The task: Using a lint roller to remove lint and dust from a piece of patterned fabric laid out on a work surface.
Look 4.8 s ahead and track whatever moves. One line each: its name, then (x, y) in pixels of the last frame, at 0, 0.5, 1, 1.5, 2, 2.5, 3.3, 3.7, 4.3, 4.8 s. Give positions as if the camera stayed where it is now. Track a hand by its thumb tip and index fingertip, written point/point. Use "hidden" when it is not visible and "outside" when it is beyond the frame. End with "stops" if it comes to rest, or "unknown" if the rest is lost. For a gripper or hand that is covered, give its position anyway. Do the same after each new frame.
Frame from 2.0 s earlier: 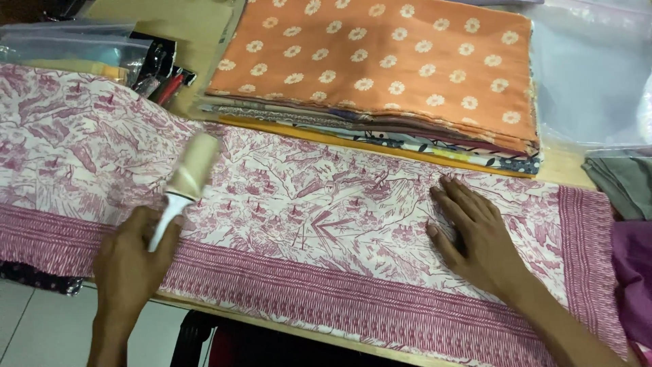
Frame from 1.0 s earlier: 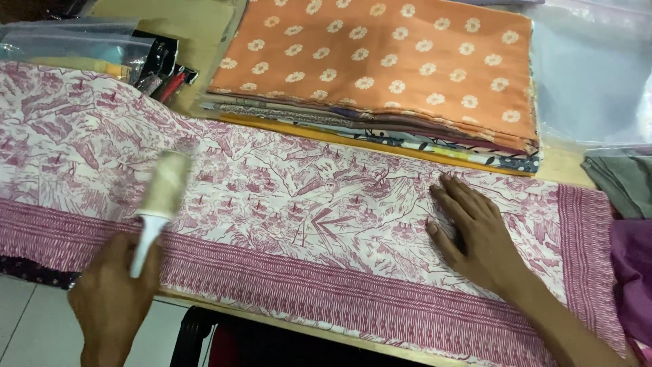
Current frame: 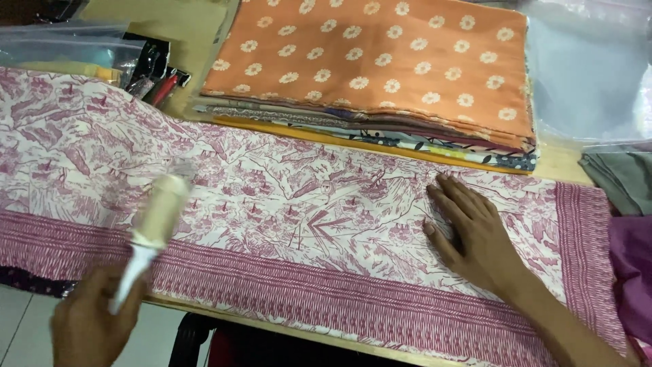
lint roller with white handle: (152, 232) (136, 238) (168, 255) (155, 248) (139, 239) (157, 243) (154, 205) (292, 217) (201, 181) (179, 172)
left hand: (146, 285)/(127, 276) (136, 286)/(109, 283) (155, 301)/(140, 295) (147, 297)/(129, 288) (139, 281)/(115, 285) (155, 290)/(134, 288) (156, 248)/(138, 251) (268, 256)/(259, 246) (197, 224)/(182, 208) (173, 210)/(159, 207)

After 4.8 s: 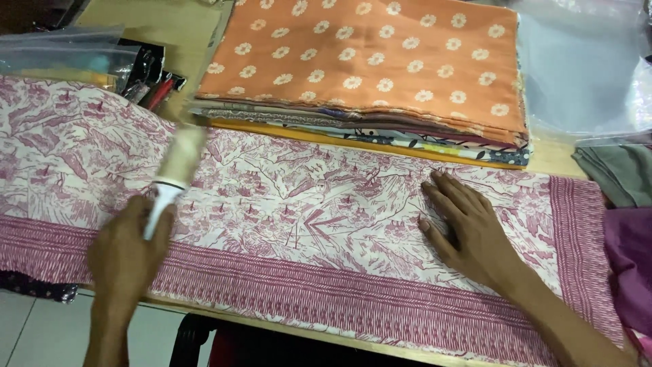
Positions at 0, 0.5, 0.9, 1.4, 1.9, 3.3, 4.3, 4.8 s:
lint roller with white handle: (174, 174) (213, 184) (175, 174) (176, 171) (212, 209) (127, 217) (172, 240) (198, 246)
left hand: (169, 212)/(156, 210) (197, 227)/(186, 217) (175, 214)/(159, 212) (172, 212)/(158, 212) (196, 253)/(185, 246) (127, 261)/(107, 267) (163, 289)/(150, 289) (185, 297)/(174, 284)

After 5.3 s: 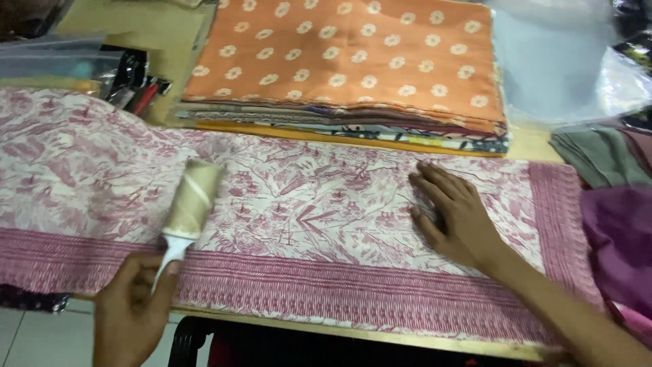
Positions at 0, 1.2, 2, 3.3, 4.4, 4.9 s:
lint roller with white handle: (185, 221) (436, 236) (464, 223) (428, 249) (534, 248) (419, 268)
left hand: (176, 269)/(171, 269) (404, 258)/(409, 221) (390, 217)/(398, 166) (389, 250)/(397, 188) (392, 268)/(407, 207) (398, 270)/(391, 183)
right hand: (412, 212)/(410, 172) (435, 287)/(431, 258) (461, 271)/(474, 264) (433, 298)/(446, 280) (522, 288)/(536, 290) (415, 317)/(434, 294)

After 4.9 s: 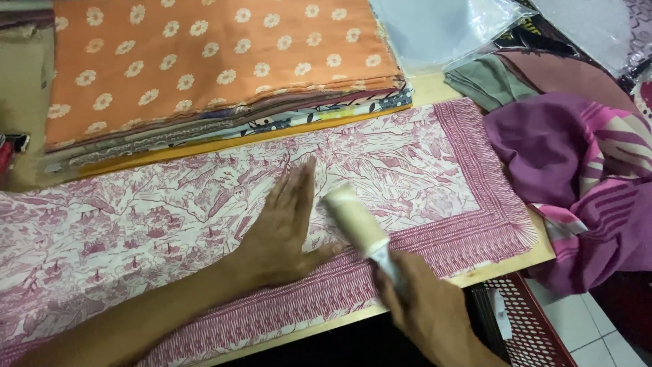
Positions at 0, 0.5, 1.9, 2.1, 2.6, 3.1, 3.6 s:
lint roller with white handle: (368, 236) (471, 200) (383, 247) (391, 239) (481, 199) (477, 213) (422, 252)
left hand: (345, 249)/(311, 167) (344, 264)/(342, 198) (348, 280)/(336, 189) (349, 289)/(329, 187) (353, 304)/(351, 211) stops
right hand: (378, 283)/(389, 255) (465, 235)/(485, 225) (395, 305)/(396, 277) (397, 297)/(403, 270) (480, 258)/(493, 236) (480, 267)/(488, 246) (444, 311)/(444, 280)

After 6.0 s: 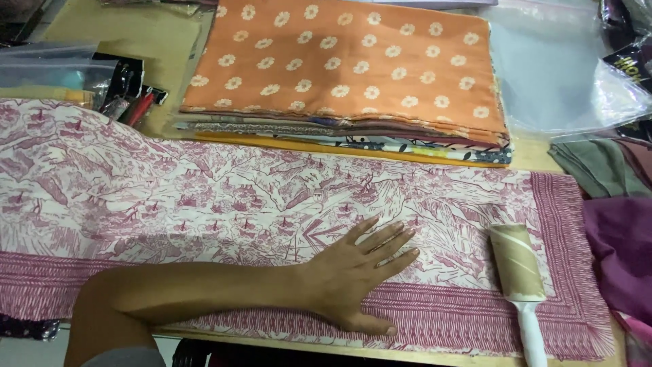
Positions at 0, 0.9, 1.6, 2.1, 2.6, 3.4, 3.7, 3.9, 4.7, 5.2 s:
lint roller with white handle: (522, 285) (522, 285) (537, 302) (545, 311) (562, 307) (532, 310) (457, 324) (584, 303) (498, 270) (558, 235)
left hand: (394, 333)/(419, 253) (395, 333)/(419, 253) (399, 332)/(415, 239) (401, 335)/(419, 242) (400, 334)/(420, 242) (402, 338)/(422, 240) (402, 339)/(420, 239) (399, 339)/(420, 245) (403, 299)/(418, 230) (395, 260)/(402, 199)

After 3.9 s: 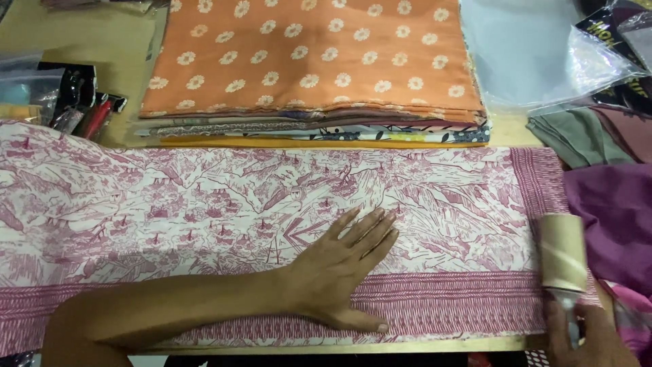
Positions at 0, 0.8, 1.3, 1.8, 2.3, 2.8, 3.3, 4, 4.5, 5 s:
lint roller with white handle: (563, 275) (474, 253) (531, 210) (551, 190) (497, 205) (418, 227) (485, 207) (517, 196) (419, 227) (517, 202)
left hand: (387, 329)/(398, 233) (386, 289)/(394, 218) (375, 250)/(378, 187) (372, 228)/(371, 171) (369, 214)/(364, 159) stops
right hand: (552, 310)/(577, 278) (479, 294)/(493, 282) (526, 234)/(543, 240) (550, 210)/(565, 214) (501, 230)/(511, 238) (429, 258)/(443, 246) (485, 238)/(505, 239) (515, 220)/(527, 226) (431, 266)/(441, 252) (515, 231)/(527, 231)

